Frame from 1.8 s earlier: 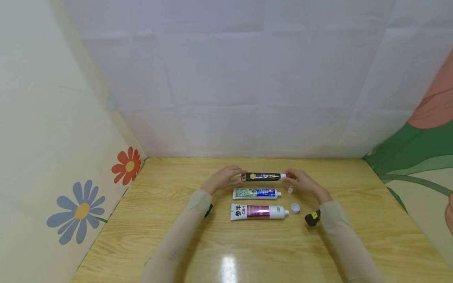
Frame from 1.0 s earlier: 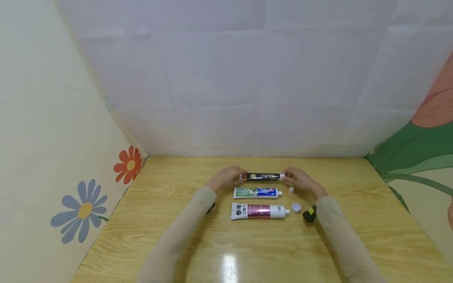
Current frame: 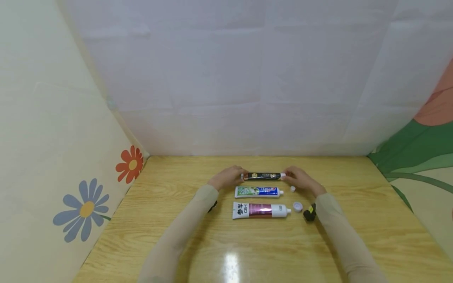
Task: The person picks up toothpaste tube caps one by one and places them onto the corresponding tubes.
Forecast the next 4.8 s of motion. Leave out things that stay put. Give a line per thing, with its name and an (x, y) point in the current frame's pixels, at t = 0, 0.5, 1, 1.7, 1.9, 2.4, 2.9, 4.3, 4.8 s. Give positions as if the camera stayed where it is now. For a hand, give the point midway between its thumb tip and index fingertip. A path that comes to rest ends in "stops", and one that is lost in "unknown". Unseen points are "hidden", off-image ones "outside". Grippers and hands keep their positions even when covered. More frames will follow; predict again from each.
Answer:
left hand: (239, 178) (239, 179) (241, 178) (243, 183) (244, 185) (247, 192) stops
right hand: (275, 177) (275, 176) (278, 176) (282, 183) (283, 186) stops

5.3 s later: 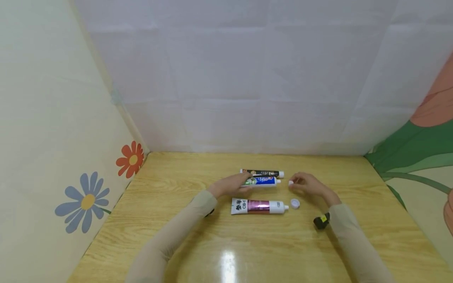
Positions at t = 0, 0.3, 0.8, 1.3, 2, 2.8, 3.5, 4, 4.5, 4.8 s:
blue and green toothpaste tube: (257, 182) (256, 182) (257, 178) (256, 177) (255, 174) (255, 173) (255, 173) (257, 171) (258, 168) (260, 167)
small white toothpaste cap: (291, 182) (291, 180) (291, 177) (292, 175) (292, 172) (293, 172) (293, 171) (293, 169) (292, 166) (291, 165)
left hand: (245, 182) (245, 183) (245, 179) (245, 178) (242, 176) (242, 174) (243, 175) (244, 172) (246, 170) (246, 168)
right hand: (282, 185) (283, 183) (283, 179) (282, 176) (283, 173) (283, 173) (284, 171) (285, 170) stops

